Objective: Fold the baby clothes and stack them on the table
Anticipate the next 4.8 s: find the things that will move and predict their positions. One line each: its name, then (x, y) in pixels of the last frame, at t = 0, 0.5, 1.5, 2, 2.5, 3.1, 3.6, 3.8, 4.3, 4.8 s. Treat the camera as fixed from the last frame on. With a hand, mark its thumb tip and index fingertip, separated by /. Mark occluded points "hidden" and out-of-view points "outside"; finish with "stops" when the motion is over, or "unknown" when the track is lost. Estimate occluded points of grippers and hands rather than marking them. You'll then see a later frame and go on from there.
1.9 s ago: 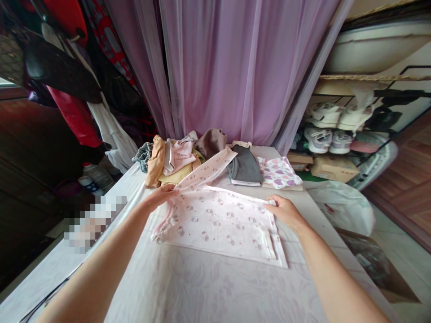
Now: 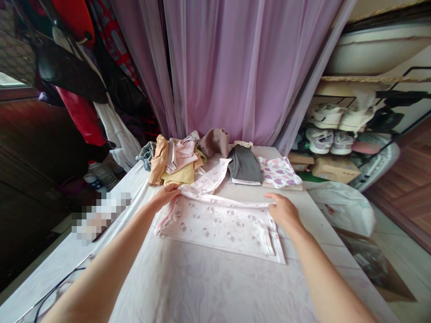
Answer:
left hand: (183, 191)/(180, 193) (181, 191)/(180, 195) (183, 190)/(182, 193) (182, 192)/(178, 196) (178, 198)/(175, 198) (191, 189)/(193, 184) (199, 184)/(196, 185) (197, 182)/(196, 186) (197, 209)/(196, 203) (200, 219)/(205, 219)
right hand: (270, 205)/(261, 196) (215, 175)/(215, 173) (263, 194)/(261, 189) (269, 201)/(266, 197) (276, 212)/(268, 210) (274, 216)/(266, 211) (274, 216)/(266, 212) (274, 216)/(266, 212) (273, 217)/(266, 211) (273, 216)/(266, 215)

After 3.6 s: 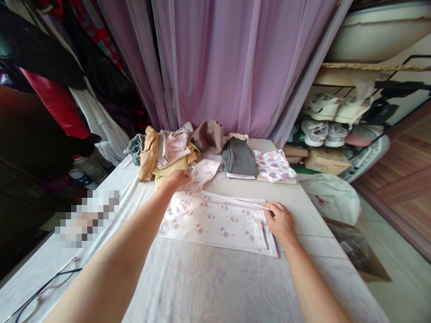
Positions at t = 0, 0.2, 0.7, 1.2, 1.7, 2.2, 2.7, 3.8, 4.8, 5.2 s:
pale pink patterned baby shirt: (214, 218) (214, 218) (213, 222) (216, 223) (217, 224) (215, 224) (212, 229) (212, 226) stops
left hand: (192, 179)/(189, 181) (189, 178)/(189, 182) (190, 206)/(189, 200) (192, 217)/(197, 216) (198, 243)/(189, 248) (203, 214)/(206, 207) (175, 201)/(179, 198) (173, 188)/(173, 192) (164, 193)/(170, 193) (157, 193)/(168, 189)
right hand: (267, 210)/(260, 206) (267, 210)/(260, 206) (266, 211)/(260, 205) (267, 210)/(260, 209) (267, 211)/(260, 208) (268, 211)/(260, 208) (272, 208)/(264, 204) (259, 198)/(259, 197) (264, 211)/(259, 211) (265, 213)/(259, 212)

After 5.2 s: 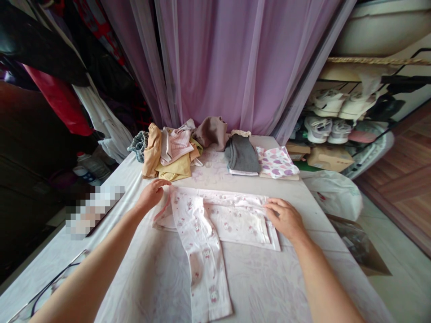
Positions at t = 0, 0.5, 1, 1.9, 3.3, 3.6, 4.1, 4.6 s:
left hand: (161, 189)/(171, 185) (191, 205)/(194, 193) (205, 211)/(203, 204) (201, 197)/(205, 191) (170, 214)/(173, 202) (171, 223)/(173, 209) (177, 235)/(183, 222) (182, 242)/(182, 224)
right hand: (268, 208)/(262, 207) (264, 208)/(261, 209) (246, 205)/(241, 203) (214, 205)/(213, 193) (247, 212)/(244, 201) (232, 243)/(222, 236) (223, 268)/(217, 254) (218, 253)/(216, 244)

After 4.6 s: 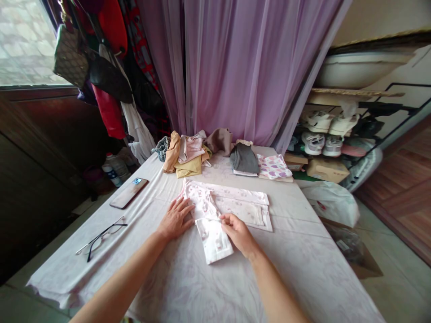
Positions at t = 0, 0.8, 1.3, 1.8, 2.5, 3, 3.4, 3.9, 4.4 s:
left hand: (193, 220)/(194, 208) (199, 209)/(205, 201) (193, 201)/(198, 200) (201, 210)/(200, 204) (195, 207)/(195, 195) (193, 215)/(197, 200) (197, 220)/(198, 219) (208, 201)/(212, 198) (208, 204)/(211, 198)
right hand: (222, 224)/(221, 219) (231, 216)/(229, 207) (227, 211)/(226, 217) (229, 194)/(227, 199) (215, 191)/(216, 190) (209, 208)/(206, 198) (216, 215)/(208, 212) (207, 217)/(203, 215) (218, 199)/(211, 196)

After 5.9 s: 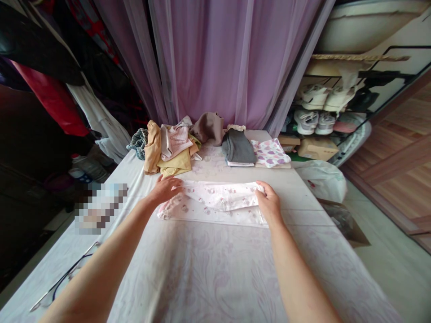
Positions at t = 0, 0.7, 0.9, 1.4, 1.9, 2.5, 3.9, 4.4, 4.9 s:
left hand: (182, 188)/(182, 186) (186, 181)/(183, 182) (183, 181)/(182, 183) (183, 181)/(181, 182) (203, 195)/(204, 186) (203, 196)/(203, 184) (194, 200)/(200, 196) (197, 197)/(199, 198) (203, 204)/(210, 197)
right hand: (257, 190)/(256, 183) (236, 197)/(232, 194) (210, 205)/(206, 204) (207, 206)/(205, 205) (206, 211)/(204, 209) (221, 198)/(221, 186) (233, 202)/(228, 196) (211, 204)/(209, 205) (216, 212)/(211, 210)

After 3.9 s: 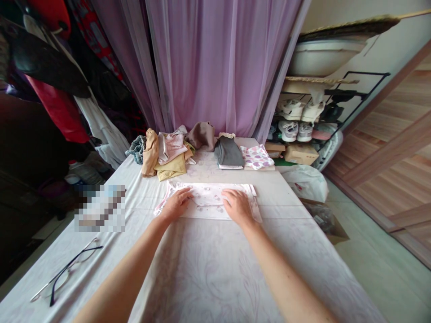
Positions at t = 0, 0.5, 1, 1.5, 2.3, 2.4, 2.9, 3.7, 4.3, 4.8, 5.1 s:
left hand: (188, 200)/(194, 197) (190, 198)/(193, 198) (196, 203)/(202, 197) (201, 212)/(206, 208) (180, 204)/(184, 200) (179, 205)/(183, 201) (175, 188)/(174, 183) (172, 185)/(171, 190) (175, 185)/(173, 187) (178, 187)/(180, 185) (178, 190)/(182, 188)
right hand: (223, 200)/(218, 196) (204, 202)/(201, 205) (208, 209)/(203, 208) (232, 206)/(228, 206) (247, 205)/(251, 207) (248, 206)/(250, 209) (236, 205)/(234, 204) (198, 206)/(199, 209) (245, 193)/(250, 192) (247, 195)/(246, 191) (230, 195)/(228, 194)

